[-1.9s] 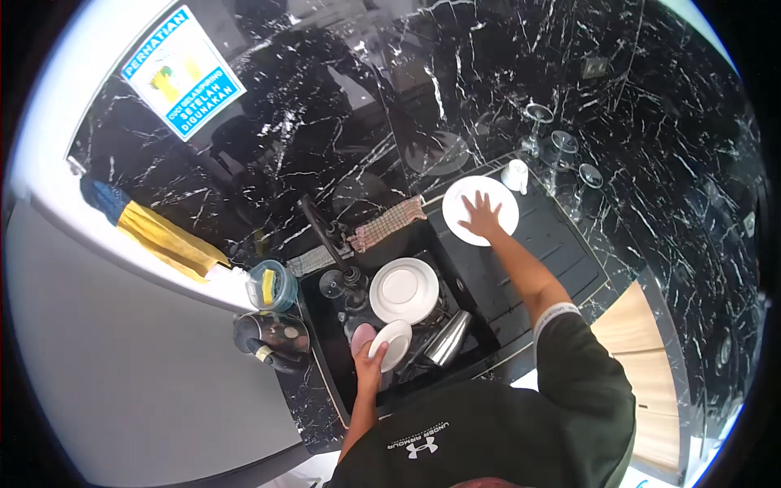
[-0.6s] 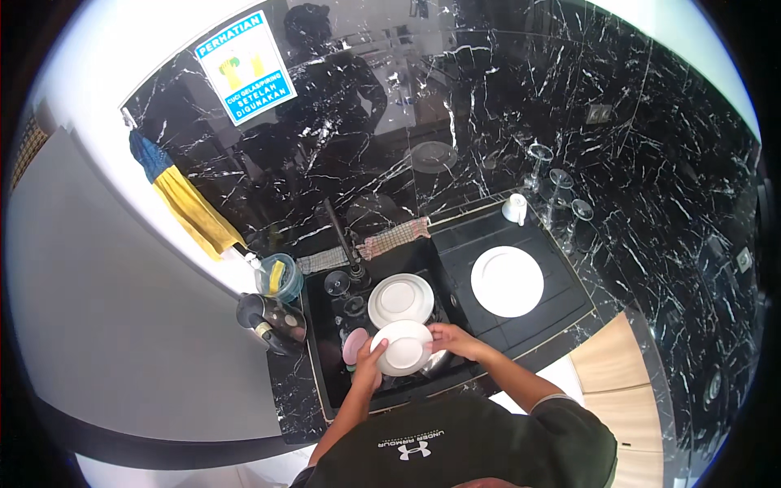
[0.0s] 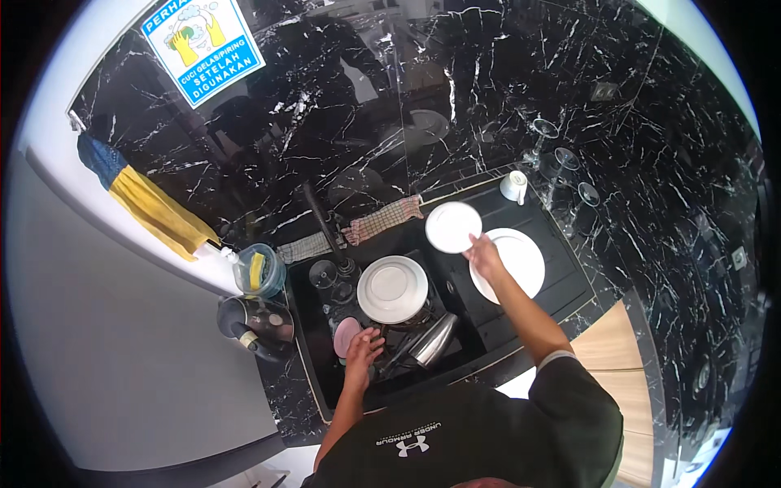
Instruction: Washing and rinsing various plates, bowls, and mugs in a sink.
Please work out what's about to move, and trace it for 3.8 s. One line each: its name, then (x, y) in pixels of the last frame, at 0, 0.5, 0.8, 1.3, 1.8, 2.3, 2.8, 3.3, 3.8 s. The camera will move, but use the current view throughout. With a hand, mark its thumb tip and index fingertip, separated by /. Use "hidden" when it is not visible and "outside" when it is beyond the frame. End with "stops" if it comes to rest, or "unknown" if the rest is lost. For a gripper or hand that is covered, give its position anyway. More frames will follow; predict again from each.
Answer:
small white saucer: (454, 227) (466, 201) stops
left hand: (366, 337)/(372, 331) (364, 340)/(372, 334) (366, 339)/(374, 333) (364, 348)/(371, 342) (364, 347)/(370, 341) (364, 350)/(372, 344) (380, 357)/(385, 352) (383, 379)/(380, 371) (365, 378)/(363, 373)
right hand: (470, 236)/(470, 234) (476, 207)/(478, 207) (479, 206)/(479, 204) (478, 205)/(485, 205) (478, 206)/(489, 207) (482, 203)/(490, 206) (449, 295)/(452, 272) (427, 358)/(420, 348) (393, 347)/(387, 336)

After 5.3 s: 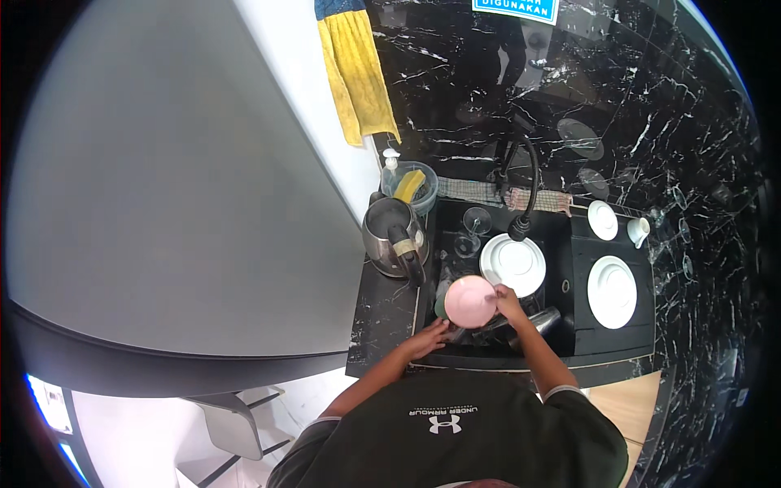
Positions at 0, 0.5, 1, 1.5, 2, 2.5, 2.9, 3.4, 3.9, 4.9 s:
pink saucer with white underside: (470, 301) (460, 334) (462, 334) (464, 324) (473, 301) (475, 305) (469, 294) (477, 299) (474, 301) (491, 290)
yellow sponge: (409, 185) (409, 185) (407, 185) (476, 253) (504, 300) (495, 291) (498, 290) (494, 282) (486, 288) (531, 316)
left hand: (445, 323)/(451, 322) (444, 326)/(450, 321) (446, 328)/(452, 323) (447, 324)/(454, 317) (458, 302)/(461, 291) (451, 299)/(458, 291) (447, 283)/(452, 278) (464, 285)/(467, 280) (464, 284)/(469, 278) (462, 294)/(471, 279)
right hand: (487, 297)/(489, 296) (458, 261)/(455, 255) (413, 179)/(429, 175) (486, 249)/(489, 243) (524, 285)/(511, 272) (495, 303)/(489, 288) (496, 301)/(492, 291) (486, 300)/(483, 287) (482, 304)/(480, 292) (519, 302)/(521, 286)

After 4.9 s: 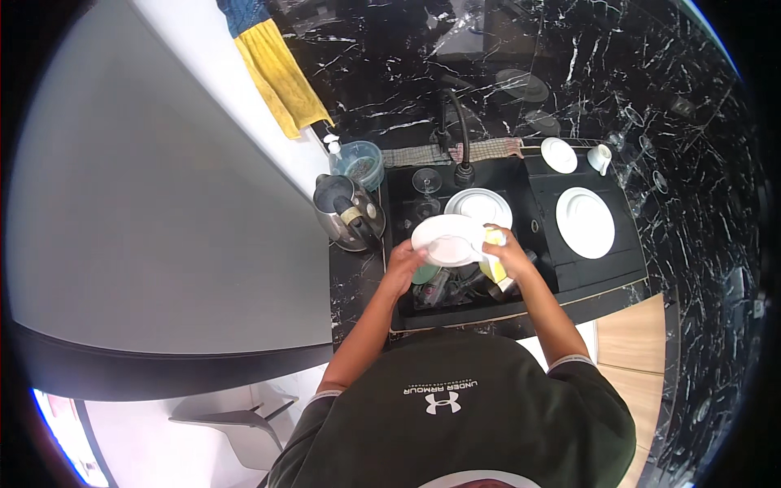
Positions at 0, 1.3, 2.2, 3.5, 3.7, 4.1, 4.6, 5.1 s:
pink saucer with white underside: (449, 240) (430, 242) (457, 278) (427, 235) stops
green saucer with white underside: (425, 272) (425, 272) (425, 272) (428, 269) (429, 268) (435, 270) (447, 245) (466, 248)
yellow sponge: (494, 256) (449, 238) (492, 299) (465, 236) (466, 236) (466, 235) (423, 249) (439, 267)
left hand: (420, 249)/(428, 234) (430, 255)/(430, 246) (447, 278)/(447, 274) (433, 285)/(435, 268) (431, 284)/(434, 268) (432, 287)/(433, 273) (438, 266)/(438, 254) (454, 282)/(455, 265)
right hand: (480, 245)/(480, 231) (443, 250)/(451, 228) (481, 275)/(479, 269) (441, 249)/(441, 247) (443, 249)/(443, 248) (447, 249)/(444, 245) (424, 247)/(436, 220) (445, 269)/(444, 239)

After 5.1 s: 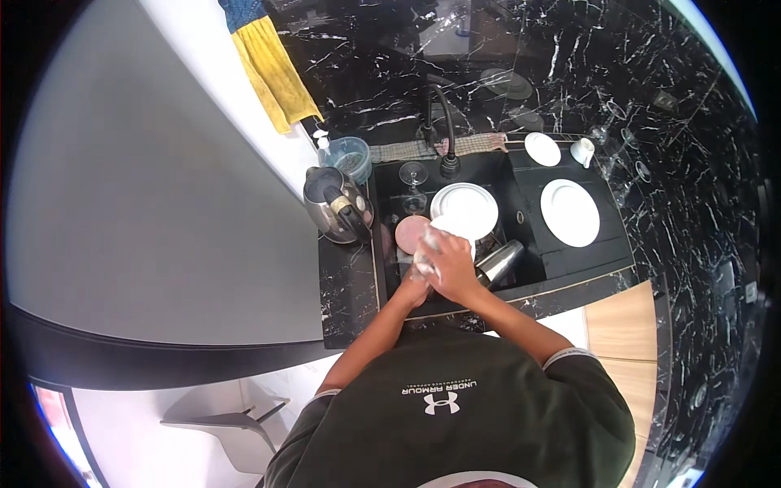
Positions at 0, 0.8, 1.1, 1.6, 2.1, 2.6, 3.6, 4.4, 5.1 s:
green saucer with white underside: (453, 238) (469, 235) (441, 217) (474, 238) (462, 255) (448, 242) (422, 237) (413, 238) (414, 239)
yellow sponge: (427, 254) (481, 216) (461, 251) (505, 240) (473, 275) (460, 245) (477, 250) (501, 253) (498, 247)
left hand: (442, 270)/(442, 254) (468, 260)/(463, 246) (449, 246)/(439, 233) (461, 256)/(458, 246) (435, 245)/(447, 243) (417, 240)/(422, 231) (394, 235)/(395, 230) (402, 244)/(402, 238) (401, 267)/(395, 261)
right hand: (432, 256)/(430, 225) (483, 208)/(482, 192) (461, 247)/(473, 228) (494, 235)/(481, 227) (471, 284)/(462, 263) (460, 262)/(455, 239) (481, 257)/(478, 247) (502, 260)/(501, 246) (498, 254)/(498, 239)

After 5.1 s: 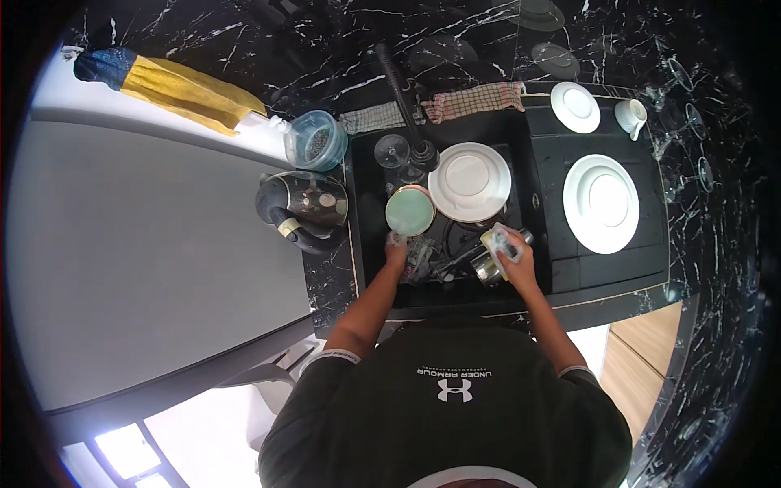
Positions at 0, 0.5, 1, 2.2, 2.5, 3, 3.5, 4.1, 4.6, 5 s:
yellow sponge: (499, 243) (503, 250) (495, 248) (485, 205) (497, 217) (495, 250) (493, 280) (515, 240) (491, 235) (489, 241)
clear glass mug: (419, 259) (421, 257) (423, 259) (450, 225) (461, 242) (474, 260) (463, 259) (483, 275) (431, 289) (434, 294)
left hand: (402, 237)/(397, 229) (410, 252)/(408, 246) (414, 243)/(414, 262) (444, 254)/(440, 268) (454, 270)/(451, 280) (441, 262)/(446, 265) (432, 253)/(433, 249) (475, 297)/(458, 258) (442, 305)/(413, 261) (388, 280)/(433, 261)
right hand: (498, 252)/(500, 233) (502, 260)/(504, 238) (495, 258)/(496, 236) (476, 221)/(488, 196) (490, 235)/(507, 212) (456, 237)/(444, 240) (472, 236)/(451, 239) (513, 235)/(497, 227) (489, 247)/(488, 223) (482, 261)/(486, 218)

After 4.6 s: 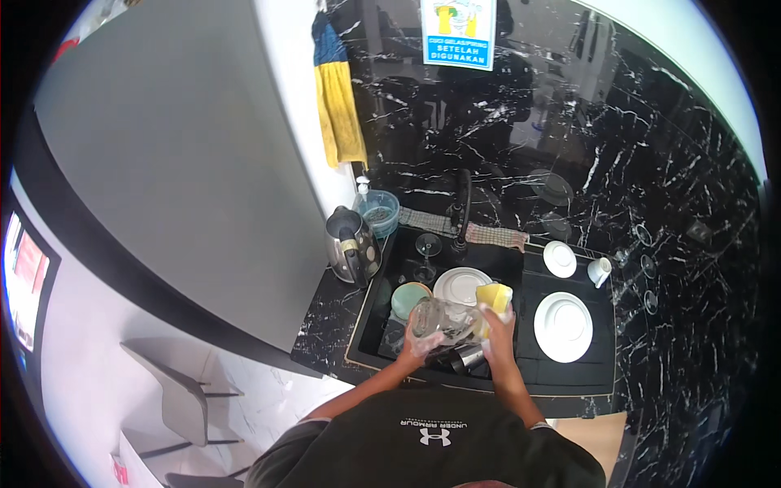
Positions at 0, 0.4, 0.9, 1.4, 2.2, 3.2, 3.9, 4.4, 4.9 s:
yellow sponge: (493, 299) (491, 302) (479, 295) (450, 290) (444, 317) (454, 305) (445, 296) (438, 322) (434, 314)
clear glass mug: (444, 322) (443, 328) (435, 332) (439, 335) (418, 327) (429, 335) (436, 328) (424, 341) (426, 322)
left hand: (445, 340)/(432, 306) (409, 312)/(442, 315) (407, 313)/(433, 307) (435, 322)/(452, 325) (408, 310)/(416, 303) (420, 312)/(427, 315) (424, 306)/(431, 309) (432, 312)/(427, 314) (421, 306)/(428, 298)
right hand: (491, 304)/(492, 293) (484, 312)/(492, 289) (466, 310)/(478, 283) (445, 304)/(449, 276) (451, 330)/(457, 313) (451, 302)/(456, 293) (451, 312)/(452, 296) (440, 329)/(429, 324) (447, 326)/(452, 307)

